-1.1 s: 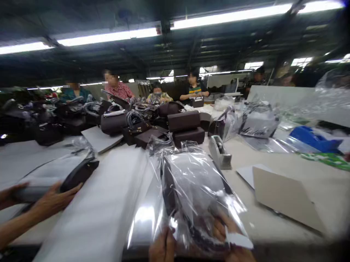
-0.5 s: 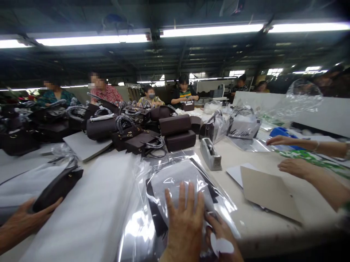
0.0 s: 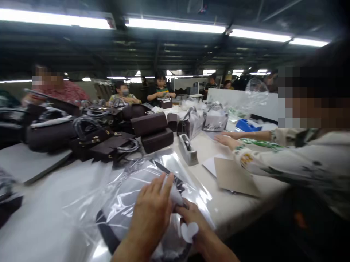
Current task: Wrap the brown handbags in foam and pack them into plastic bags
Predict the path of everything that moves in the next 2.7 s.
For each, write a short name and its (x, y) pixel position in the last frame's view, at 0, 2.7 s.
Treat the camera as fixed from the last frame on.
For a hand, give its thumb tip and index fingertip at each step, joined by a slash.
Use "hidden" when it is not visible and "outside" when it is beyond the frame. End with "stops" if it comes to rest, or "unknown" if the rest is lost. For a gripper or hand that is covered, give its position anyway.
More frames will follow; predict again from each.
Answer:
brown handbag wrapped in foam: (139, 204) (164, 174)
clear plastic bag: (134, 200) (165, 173)
white and tan cardboard sheet: (235, 176) (261, 207)
left hand: (171, 198)/(177, 183) (246, 197)/(245, 195)
right hand: (175, 208)/(172, 203) (310, 234)/(306, 230)

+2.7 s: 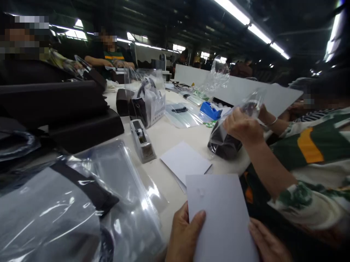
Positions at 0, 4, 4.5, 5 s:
white and tan cardboard sheet: (219, 220) outside outside outside
left hand: (203, 212)/(202, 200) (183, 217)/(197, 250) outside unknown
right hand: (257, 225)/(251, 216) (234, 225)/(226, 219) unknown

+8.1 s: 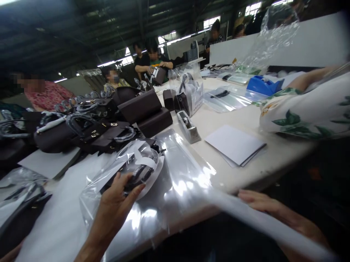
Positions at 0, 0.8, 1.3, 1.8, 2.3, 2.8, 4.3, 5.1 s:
brown handbag wrapped in foam: (133, 169) (128, 168) (129, 169) (128, 170) (132, 167) (138, 176) (112, 179) (97, 192)
clear plastic bag: (123, 178) (119, 176) (119, 178) (119, 177) (132, 171) (130, 186) (103, 171) (79, 186)
white and tan cardboard sheet: (115, 169) (110, 165) (110, 167) (109, 169) (117, 170) (124, 171) hidden hidden
white and tan cardboard sheet: (257, 224) (186, 198) (174, 196) (158, 184) (152, 181) (152, 186) hidden hidden
left hand: (142, 185)/(138, 178) (139, 181)/(135, 176) (143, 182)/(138, 177) (139, 186)/(134, 177) (124, 165)/(117, 161) (156, 199)/(154, 190) (17, 146)/(28, 158) unknown
right hand: (256, 217)/(250, 204) (201, 204)/(200, 219) (184, 202)/(178, 207) (164, 189)/(159, 187) (152, 189)/(151, 193) (155, 191)/(156, 197) (137, 113)/(136, 114) (67, 36)/(52, 25)

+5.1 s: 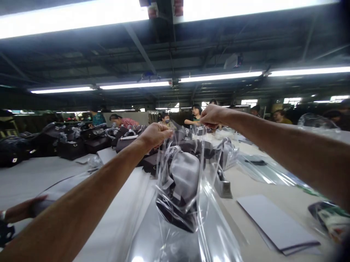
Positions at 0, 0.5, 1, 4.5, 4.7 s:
brown handbag wrapped in foam: (179, 186) (188, 212) (202, 228) (235, 160) (235, 160)
clear plastic bag: (182, 177) (191, 204) (202, 214) (238, 156) (238, 156)
white and tan cardboard sheet: hidden (214, 206) hidden (252, 163) (252, 163)
left hand: (171, 129)/(170, 136) (168, 157)/(167, 161) (190, 155)/(189, 151) (206, 224)/(207, 200) (207, 221)/(209, 200)
right hand: (200, 125)/(201, 124) (205, 164)/(211, 147) (196, 155)/(200, 165) unknown

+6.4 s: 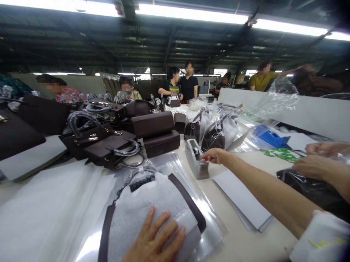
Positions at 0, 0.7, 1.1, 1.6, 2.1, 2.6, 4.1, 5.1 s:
brown handbag with wrapped handles: (150, 217) (149, 220) (149, 220) (148, 221) (147, 227) (148, 225) (147, 227) hidden
white foam sheet: (150, 218) (149, 222) (149, 223) (148, 224) (147, 229) (148, 228) (147, 230) hidden
strip of clear tape: hidden (205, 164) (199, 183) (183, 232) (183, 235) hidden hidden hidden
left hand: (178, 258)/(184, 233) (181, 259)/(186, 233) outside/(186, 235) (173, 261)/(186, 242) (176, 260)/(186, 247) (176, 258)/(184, 246) outside unknown
right hand: (201, 153)/(201, 156) (209, 166)/(212, 168) unknown

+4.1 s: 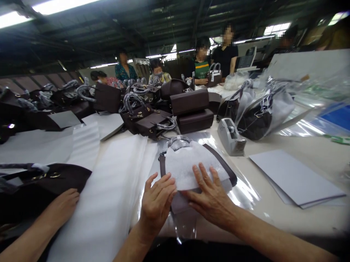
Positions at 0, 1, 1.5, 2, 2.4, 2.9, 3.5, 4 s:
brown handbag with wrapped handles: (194, 169) hidden hidden hidden (190, 169) (186, 169) (188, 169) (190, 170)
white foam sheet: (194, 170) hidden hidden hidden (190, 170) (187, 170) (189, 170) (191, 171)
strip of clear tape: hidden hidden (239, 132) (238, 156) (185, 188) (178, 190) (184, 198) hidden
right hand: (191, 201)/(183, 191) (247, 131)/(247, 132) (243, 133)/(243, 136) (243, 151)/(246, 156) (191, 185)/(198, 194) (179, 187)/(184, 197) (185, 201)/(187, 206) (208, 210)/(199, 202)

